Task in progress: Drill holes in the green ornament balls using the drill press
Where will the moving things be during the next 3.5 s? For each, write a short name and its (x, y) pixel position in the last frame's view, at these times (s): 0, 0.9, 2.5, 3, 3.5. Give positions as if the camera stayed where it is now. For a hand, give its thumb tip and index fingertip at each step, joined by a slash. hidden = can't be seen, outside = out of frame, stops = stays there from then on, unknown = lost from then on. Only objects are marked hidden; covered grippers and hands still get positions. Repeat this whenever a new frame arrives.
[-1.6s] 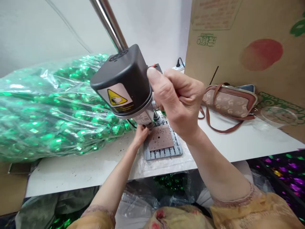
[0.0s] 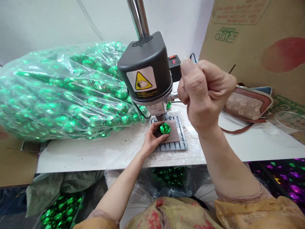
drill press feed lever: (182, 95) (179, 102) (178, 95) (185, 92) (186, 94)
green faceted ornament ball: (168, 105) hidden hidden hidden (209, 136)
left hand: (169, 135)/(162, 123) (169, 136)/(163, 124) (191, 143)/(196, 137) unknown
right hand: (181, 64)/(193, 99) (185, 111)/(202, 125) (179, 36)/(192, 80) (177, 40)/(192, 82) (185, 27)/(191, 84)

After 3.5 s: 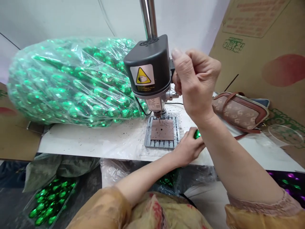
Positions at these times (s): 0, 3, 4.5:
green faceted ornament ball: (197, 134) (155, 132) (150, 125)
left hand: (206, 140)/(209, 138) (167, 132)/(163, 121) (166, 132)/(161, 122)

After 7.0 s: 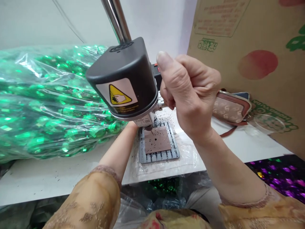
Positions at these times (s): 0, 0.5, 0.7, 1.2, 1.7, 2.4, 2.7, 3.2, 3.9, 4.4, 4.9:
drill press feed lever: (165, 108) (162, 108) (161, 109) (163, 111) (165, 110) (161, 115) (163, 111) (164, 116) (167, 117) (166, 118) (164, 115)
green faceted ornament ball: hidden hidden (140, 123) (147, 133) (152, 132) (156, 137) stops

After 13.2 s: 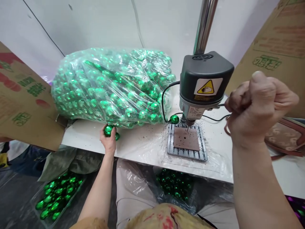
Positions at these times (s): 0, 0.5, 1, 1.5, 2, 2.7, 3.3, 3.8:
drill press feed lever: (226, 105) (227, 105) (229, 104) (229, 103) (228, 103) (228, 103) (230, 104) (233, 102)
green faceted ornament ball: (109, 130) (129, 138) (167, 128) (171, 135) (150, 135) (156, 131) (173, 130) (182, 128)
green faceted ornament ball: (116, 136) (134, 132) (154, 127) (159, 129) (160, 125) stops
left hand: (115, 128)/(108, 124) (136, 139)/(128, 131) (171, 132)/(166, 121) (169, 139)/(170, 129) (155, 137)/(149, 130) (160, 132)/(154, 123) (172, 129)/(170, 124) (184, 131)/(179, 122)

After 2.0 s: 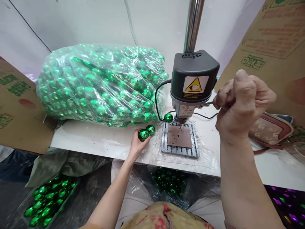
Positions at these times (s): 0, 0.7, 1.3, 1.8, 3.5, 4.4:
green faceted ornament ball: (143, 135) (150, 130) (167, 129) (175, 127) (180, 132) (181, 131)
left hand: (149, 136)/(143, 129) (153, 131)/(148, 122) (165, 128)/(163, 123) (177, 130)/(172, 121) (184, 138)/(179, 127) (184, 137)/(179, 127)
right hand: (242, 73)/(233, 103) (240, 72)/(231, 102) (240, 70)/(231, 101) (241, 69)/(232, 101) (228, 102)/(228, 125) (229, 95)/(233, 119)

